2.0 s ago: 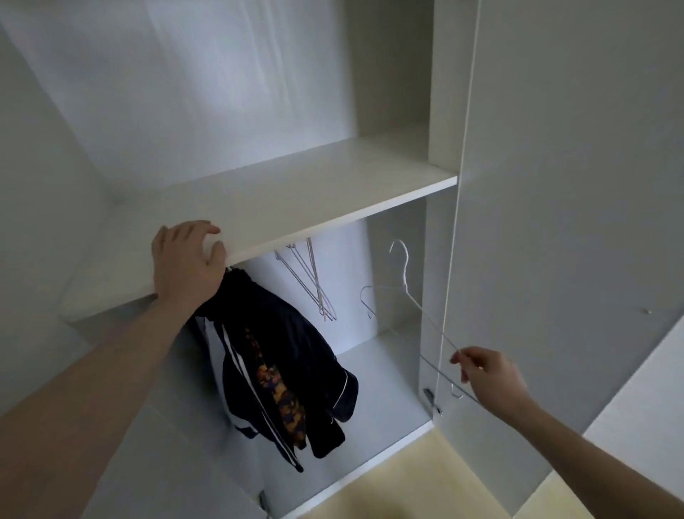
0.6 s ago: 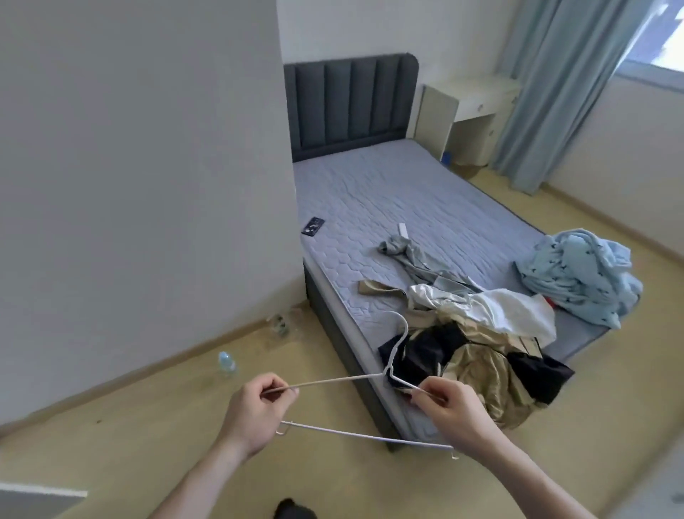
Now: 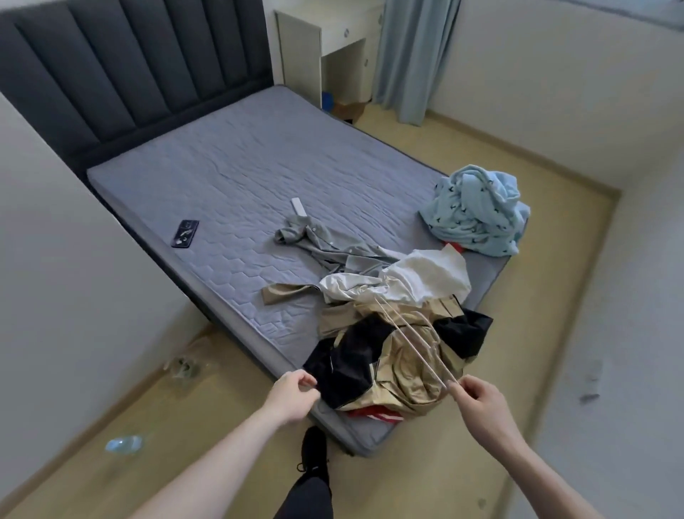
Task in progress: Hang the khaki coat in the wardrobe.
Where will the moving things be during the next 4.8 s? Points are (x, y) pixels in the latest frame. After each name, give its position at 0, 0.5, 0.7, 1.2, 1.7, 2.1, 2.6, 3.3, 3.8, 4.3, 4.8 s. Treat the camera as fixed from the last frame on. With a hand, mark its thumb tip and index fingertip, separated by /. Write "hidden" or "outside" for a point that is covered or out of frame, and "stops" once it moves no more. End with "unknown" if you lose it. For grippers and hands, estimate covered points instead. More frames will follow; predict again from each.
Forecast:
white wire hanger: (419, 342) (464, 319) (475, 297) (474, 290) (459, 252) (392, 242) (398, 296) (275, 404) (235, 454) (341, 314) (226, 506)
khaki and black coat: (395, 358) (395, 358) (395, 358) (416, 349) (439, 309) (439, 307) (427, 402) outside outside (329, 505) outside
left hand: (317, 393)/(316, 387) (366, 325)/(364, 324) (387, 310)/(384, 306) (400, 323)/(395, 325) (439, 300)/(429, 313) (435, 296)/(429, 310) (399, 349)/(401, 349) outside outside outside outside
right hand: (448, 385)/(468, 408) (476, 331)/(490, 337) (482, 312)/(497, 316) (482, 303)/(497, 306) (470, 274)/(480, 272) (427, 275)/(424, 262) (396, 341)/(397, 303) (276, 467)/(299, 416) (211, 511)/(280, 468) (326, 338)/(370, 324) outside

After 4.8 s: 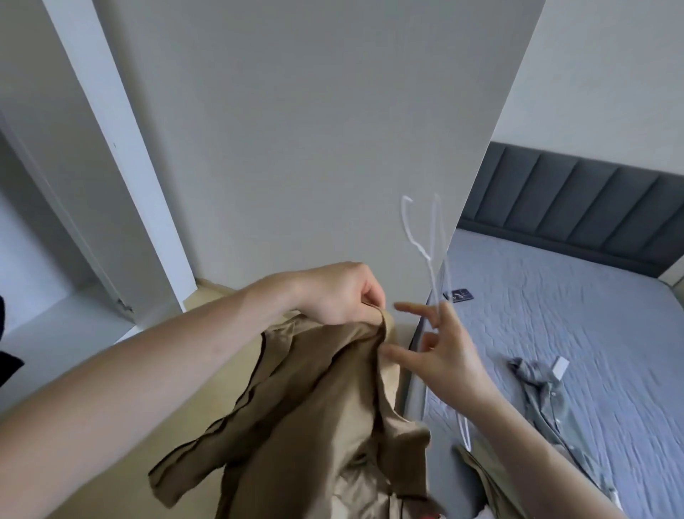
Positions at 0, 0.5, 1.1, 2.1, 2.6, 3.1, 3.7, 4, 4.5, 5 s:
white wire hanger: (440, 300) (394, 285) (429, 319) (434, 292) (404, 318) (401, 326) (358, 341) (370, 330) (342, 356) (375, 323)
khaki and black coat: (315, 423) (332, 404) (327, 386) (314, 373) (275, 384) (243, 363) (227, 342) (236, 347) (270, 351) (311, 320)
left hand: (381, 314)/(368, 323) (318, 364)/(317, 351) (330, 263)/(321, 276) (274, 261)/(236, 266) (263, 226)/(242, 247) (253, 241)/(236, 257) (235, 208)/(207, 217) (232, 212)/(202, 217) (290, 214)/(252, 230) (309, 340)/(316, 331)
right hand: (383, 352)/(413, 327) (367, 303)/(398, 308) (425, 330)/(442, 340) (421, 318)/(434, 320) (438, 306)/(436, 347) (440, 324)/(426, 355) (402, 322)/(392, 353) (409, 321)/(399, 352) (366, 334)/(380, 375) (395, 296)/(411, 349)

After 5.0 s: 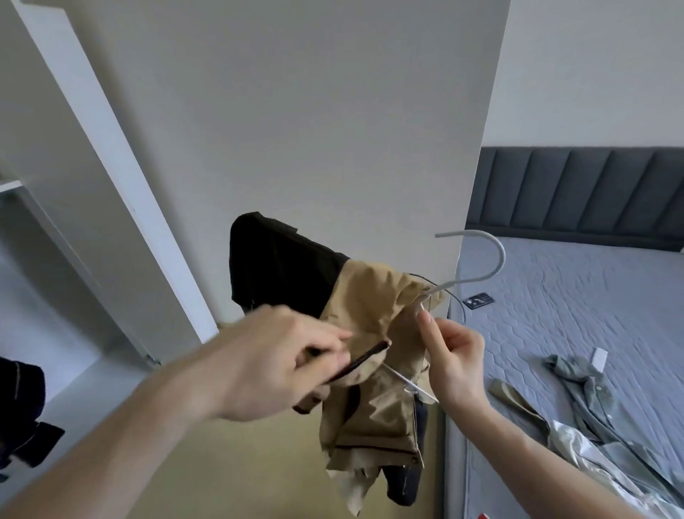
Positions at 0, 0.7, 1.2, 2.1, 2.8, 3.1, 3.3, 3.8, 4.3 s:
white wire hanger: (406, 337) (395, 292) (363, 296) (360, 234) (258, 270) (141, 280) (82, 274) (37, 251) (33, 213)
khaki and black coat: (347, 342) (324, 373) (307, 380) (384, 323) (285, 342) (186, 355) (132, 353) (87, 318) (79, 274)
left hand: (351, 360)/(354, 352) (328, 258)/(309, 272) (293, 254)/(273, 270) (307, 238)/(303, 239) (205, 276)/(201, 286) (103, 300)/(113, 302) (50, 292)/(61, 291) (7, 272)/(7, 256) outside
right hand: (421, 309)/(445, 357) (450, 372)/(464, 365) (413, 354)/(417, 372) (392, 311)/(374, 292) (342, 273)/(360, 278) (234, 287)/(250, 293) (178, 287)/(185, 295) (123, 270)/(125, 277) (94, 235)/(81, 236)

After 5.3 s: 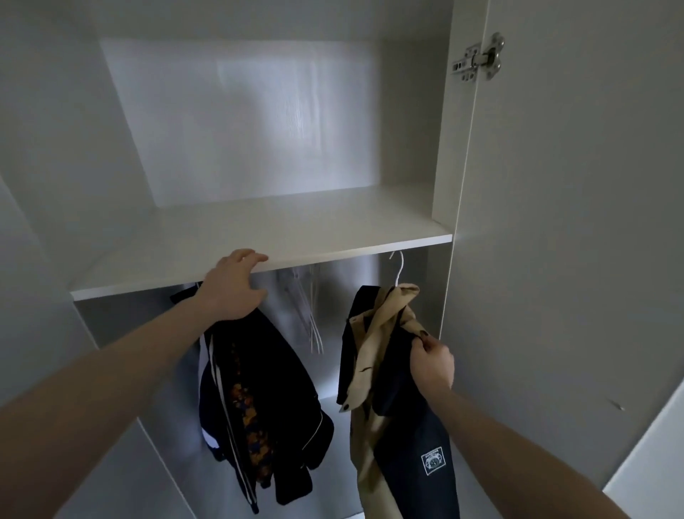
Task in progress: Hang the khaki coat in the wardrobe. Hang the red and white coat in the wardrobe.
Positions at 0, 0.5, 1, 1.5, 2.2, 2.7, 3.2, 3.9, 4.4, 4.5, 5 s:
white wire hanger: (398, 280) (387, 255) hidden hidden hidden hidden hidden hidden hidden hidden hidden
khaki and black coat: (398, 401) (393, 358) (389, 346) (388, 347) (371, 339) stops
rose-gold wire hanger: hidden hidden hidden hidden hidden hidden (320, 320) (364, 306) (381, 345) (385, 361) (451, 515)
left hand: (260, 293)/(261, 260) (277, 255)/(275, 250) (275, 252)/(275, 247) (277, 265)/(281, 256) (320, 316)/(302, 317) (309, 321)/(306, 322) (304, 322)/(300, 325) (304, 321)/(301, 323) (327, 371)/(318, 354) (340, 383)/(335, 363) (397, 445)/(397, 445)
right hand: (418, 342)/(411, 349) (405, 297)/(400, 299) (394, 288)/(393, 291) (394, 314)/(392, 298) (368, 338)/(366, 329) (341, 332)/(339, 328) (320, 319)/(314, 322) (371, 314)/(363, 320) (414, 382)/(409, 393) (427, 400)/(423, 414) outside

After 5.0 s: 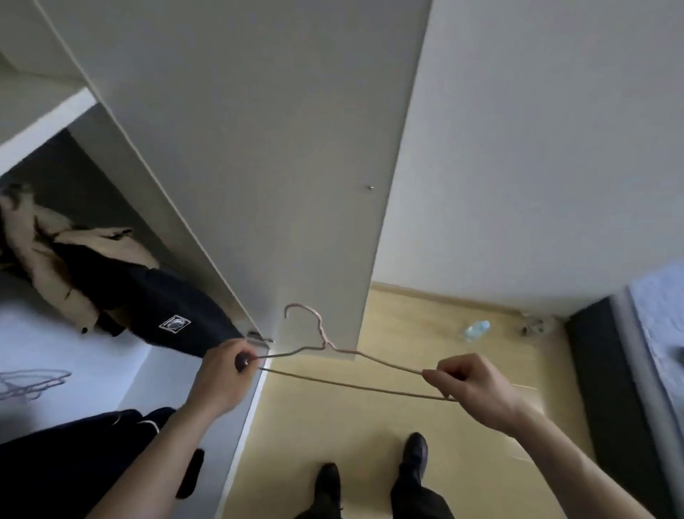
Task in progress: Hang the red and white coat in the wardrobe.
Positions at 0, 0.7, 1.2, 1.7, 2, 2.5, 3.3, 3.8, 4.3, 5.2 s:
rose-gold wire hanger: (337, 364) outside outside outside outside outside outside outside outside outside
left hand: (257, 362)/(257, 363) outside/(670, 405) outside outside outside outside outside outside outside outside
right hand: (424, 373)/(456, 396) outside outside outside outside outside outside outside outside outside

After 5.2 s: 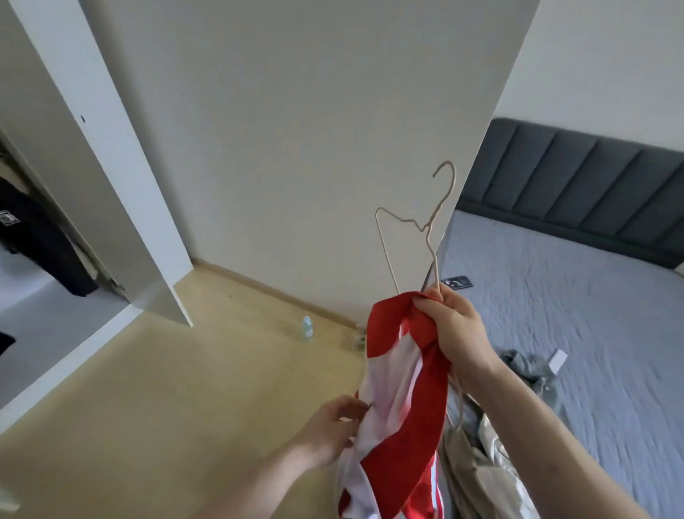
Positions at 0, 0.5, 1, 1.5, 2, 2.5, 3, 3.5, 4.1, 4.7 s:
rose-gold wire hanger: (419, 273) (393, 278) (365, 281) (383, 285) (356, 282) (358, 303) (297, 295) (275, 305) (296, 311) (331, 299)
red and white coat: (395, 407) (379, 404) (369, 410) (359, 388) (351, 396) (315, 409) (299, 422) (318, 421) (309, 419) (318, 403)
left hand: (350, 429)/(363, 420) (361, 401)/(370, 401) (327, 401)/(326, 410) (292, 360)/(293, 369) (292, 353)/(290, 365) (299, 342)/(295, 353) (262, 344)/(263, 352) (286, 330)/(278, 341) (277, 336)/(269, 344) (277, 319)/(274, 324)
right hand: (414, 301)/(434, 311) (391, 305)/(410, 313) (363, 310)/(386, 316) (380, 320)/(406, 333) (355, 315)/(387, 330) (326, 366)/(355, 335) (310, 344)/(327, 331) (298, 359)/(319, 347) (307, 351)/(335, 348) (336, 309)/(351, 335)

